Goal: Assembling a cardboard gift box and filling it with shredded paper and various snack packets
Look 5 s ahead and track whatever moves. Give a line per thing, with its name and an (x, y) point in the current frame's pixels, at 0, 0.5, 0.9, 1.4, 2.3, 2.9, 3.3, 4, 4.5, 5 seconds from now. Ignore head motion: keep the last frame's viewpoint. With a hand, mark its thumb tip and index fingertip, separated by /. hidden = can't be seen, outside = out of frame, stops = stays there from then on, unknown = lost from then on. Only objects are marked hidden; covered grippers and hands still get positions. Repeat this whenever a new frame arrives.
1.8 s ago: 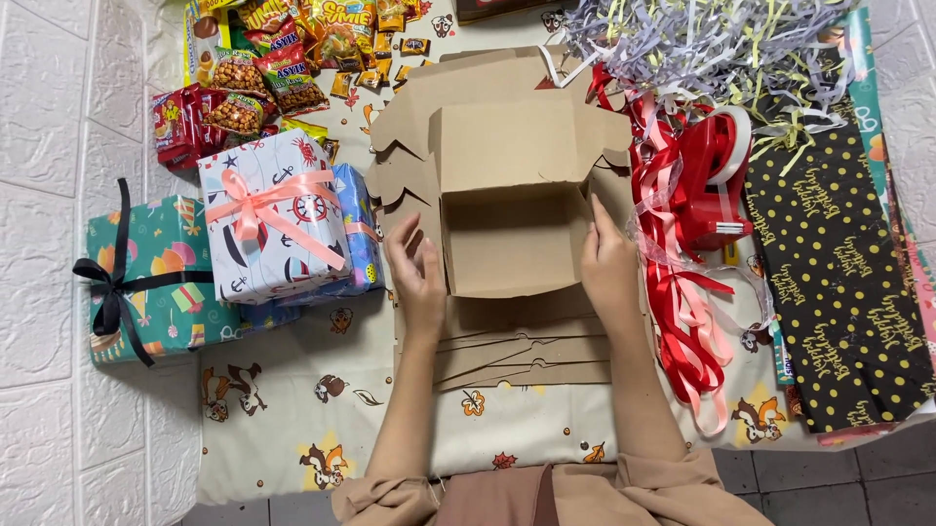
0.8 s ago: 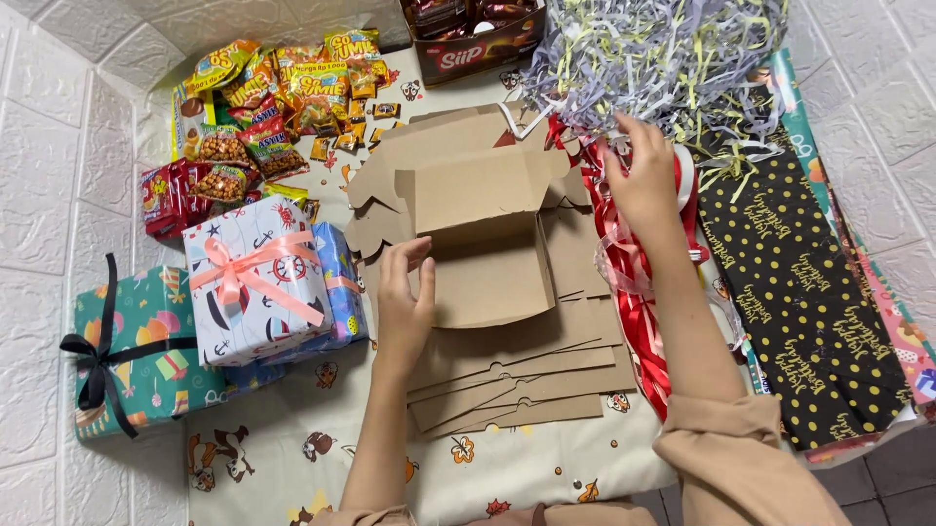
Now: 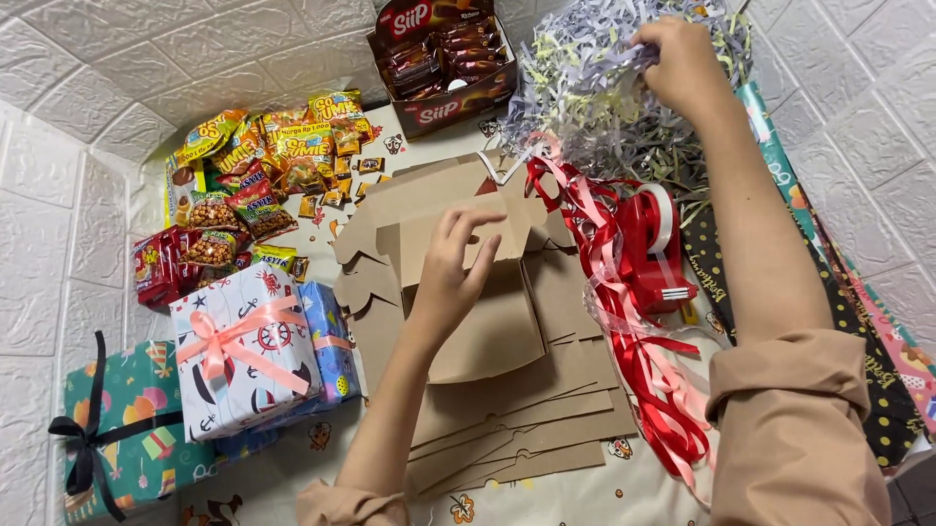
handful of shredded paper: (607, 80) (591, 102) (561, 132) (536, 137) (392, 275) (475, 318) (484, 322) (485, 326) stops
left hand: (498, 240)/(501, 220) (588, 180)/(540, 80) (550, 156)/(557, 147) (534, 141)/(530, 121) (407, 279)/(380, 252) (455, 337)/(465, 309) (454, 290)/(455, 287) (464, 228)/(461, 214) (475, 257)/(474, 252) (497, 362)/(494, 336)
right hand: (661, 68)/(633, 43) (642, 89)/(610, 64) (583, 132)/(568, 71) (574, 161)/(568, 155) (614, 136)/(585, 101) (492, 343)/(480, 335) (536, 241)/(551, 232) (553, 227)/(572, 187) (565, 213)/(561, 195) (502, 252)/(504, 235)

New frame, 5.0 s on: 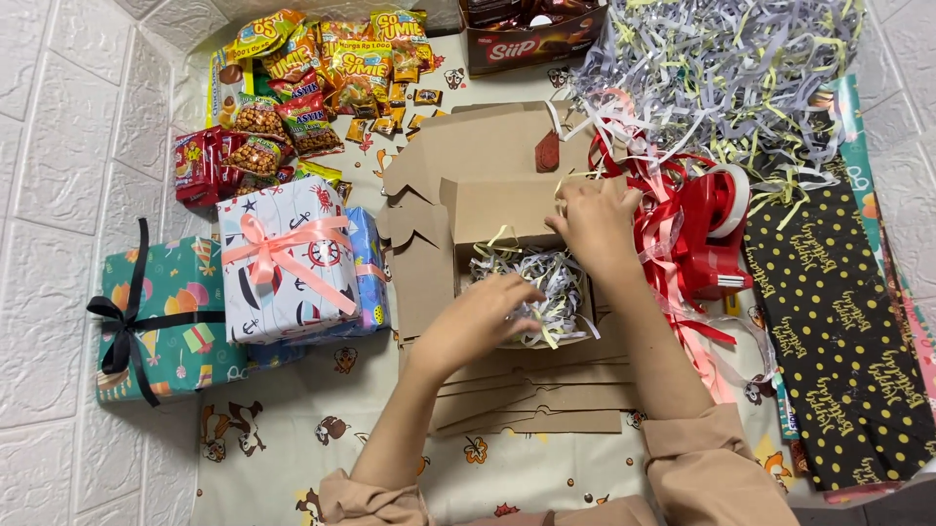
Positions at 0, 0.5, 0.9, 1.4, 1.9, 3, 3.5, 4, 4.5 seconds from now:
handful of shredded paper: (532, 292) (519, 272) (528, 278) (541, 284) (541, 295) stops
yellow So Yumie snack packet: (357, 73) (357, 73) (357, 73) (357, 73) (357, 73) (358, 57) (532, 144) (497, 290) (493, 273)
left hand: (544, 327)/(541, 300) (517, 324)/(534, 289) (521, 334)/(516, 294) (544, 331)/(531, 289) (517, 288)/(506, 301) (452, 246)/(451, 259) (442, 235)/(439, 232) (462, 248)/(465, 242) (491, 257)/(493, 250)
right hand: (553, 217)/(558, 200) (540, 310)/(526, 315) (631, 201)/(611, 191) (610, 213)/(624, 182) (529, 148)/(523, 127) (363, 75)/(387, 42) (558, 193)/(582, 127) (508, 303)/(512, 271) (527, 247)/(522, 226)

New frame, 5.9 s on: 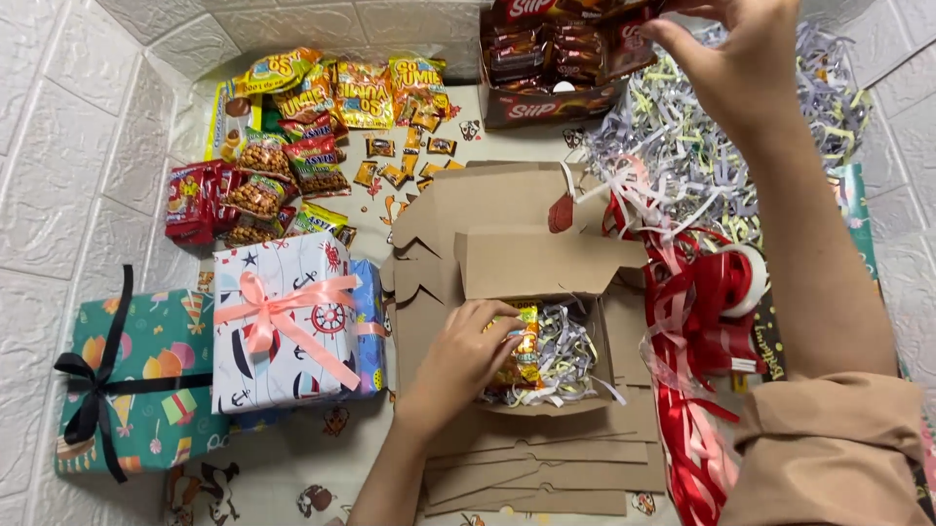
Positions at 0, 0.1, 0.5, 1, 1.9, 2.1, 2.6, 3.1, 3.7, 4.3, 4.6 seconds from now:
yellow So Yumie snack packet: (515, 348) (517, 348) (504, 332) (504, 334) (503, 338) (504, 337) (503, 340) (493, 348) (461, 351) stops
brown Siip snack packet: (632, 41) (621, 88) (579, 316) (555, 320) (549, 321) (552, 317) stops
left hand: (518, 338)/(518, 324) (521, 349)/(522, 331) (514, 368)/(533, 357) (523, 376)/(535, 364) (529, 377)/(531, 358) (529, 380)/(531, 358) (532, 382)/(532, 358) (520, 366)/(517, 358) (438, 344)/(442, 341) (405, 322)/(410, 331) (424, 332)/(427, 333)
right hand: (648, 27)/outside (645, 99)/(660, 51) (592, 300)/(587, 264) (558, 312)/(545, 298) (549, 342)/(545, 322) (564, 337)/(550, 319) (565, 334)/(552, 317) (586, 270)/(567, 258) (357, 138)/(352, 137) (324, 187)/(309, 155) (328, 168)/(324, 133)

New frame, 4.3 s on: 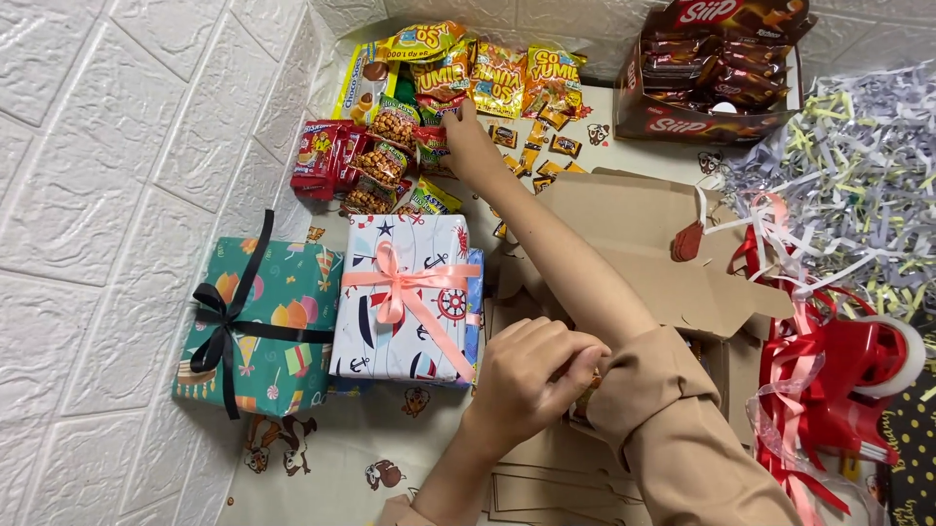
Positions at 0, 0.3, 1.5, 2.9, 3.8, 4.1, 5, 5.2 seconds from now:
yellow So Yumie snack packet: (588, 383) (588, 383) (627, 383) (613, 377) stops
red and green Asyik snack packet: (436, 149) (466, 135) (672, 415) hidden (676, 412) stops
handful of small orange candies: hidden hidden hidden (537, 157) (637, 165) (659, 364) (627, 417) (618, 425)
left hand: (597, 349)/(597, 359) (610, 364)/(610, 365) (627, 384)/(633, 361) (609, 357)/(609, 345) (608, 361)/(608, 344) (613, 378)/(614, 363) (613, 433)/(617, 417) (631, 426)/(633, 419)
right hand: (449, 164)/(447, 128) (479, 150)/(488, 114) (671, 420)/(662, 396) (538, 177)/(526, 166) (638, 167)/(647, 138) (663, 357)/(670, 339) (664, 443)/(651, 423) (698, 428)/(686, 412)

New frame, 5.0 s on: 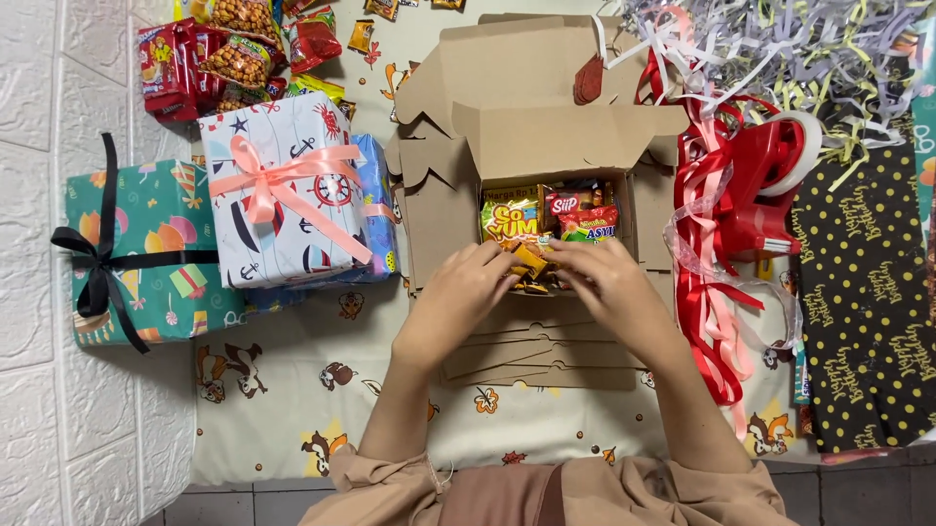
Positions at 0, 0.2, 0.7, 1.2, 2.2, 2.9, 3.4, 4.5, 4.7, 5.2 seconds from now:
handful of small orange candies: (529, 263) (516, 280) stops
red biscuit packet: (161, 66) (161, 66) (161, 66) (165, 78) (178, 23) (506, 241) (509, 280) stops
left hand: (512, 278)/(516, 263) (506, 258)/(509, 251) (424, 237)/(428, 222) (405, 213)/(407, 195) (454, 236)/(456, 219) (480, 255)/(462, 231) (492, 279)/(468, 236) (527, 302)/(463, 240) (512, 303)/(465, 236) (463, 273)/(460, 236)
right hand: (561, 274)/(546, 259) (572, 242)/(556, 229) (309, 33)/(294, 29) (219, 86)/(227, 90) (256, 44)/(237, 41) (520, 240)/(528, 242) (591, 225)/(573, 215) (581, 306)/(625, 234) (619, 301)/(633, 235) (597, 159)/(581, 145)

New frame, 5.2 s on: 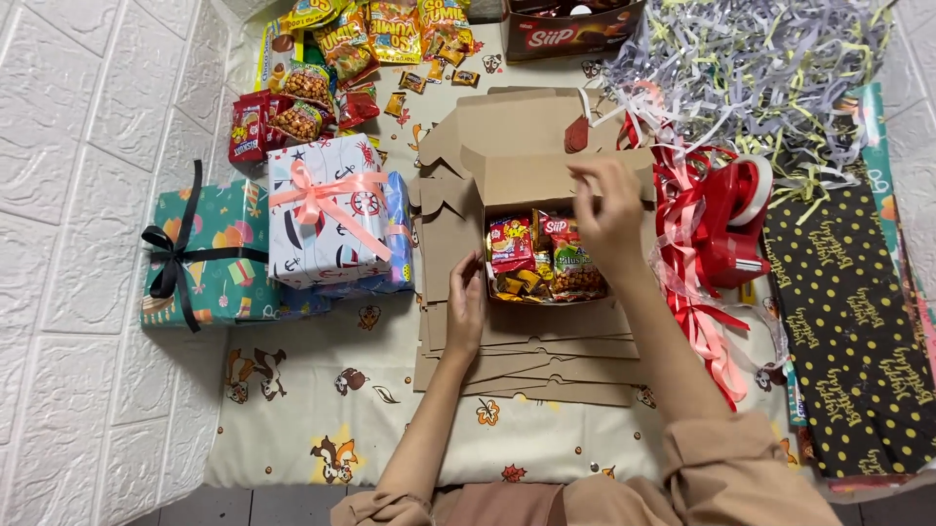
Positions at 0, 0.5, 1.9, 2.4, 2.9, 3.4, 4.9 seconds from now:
cardboard gift box: (548, 245) (546, 244) (537, 268) (538, 267) (539, 255) (550, 257) (552, 252)
left hand: (476, 278)/(475, 253) (484, 280)/(475, 252) (463, 271)/(461, 269) (463, 271)/(464, 272) (473, 269)/(470, 262) (545, 326)/(534, 252) (544, 287)/(532, 235)
right hand: (579, 180)/(566, 168) (489, 159)/(493, 153) (481, 231)/(468, 237) (469, 261)/(462, 262) (475, 287)/(466, 270) (631, 272)/(638, 229) (605, 261)/(622, 251)

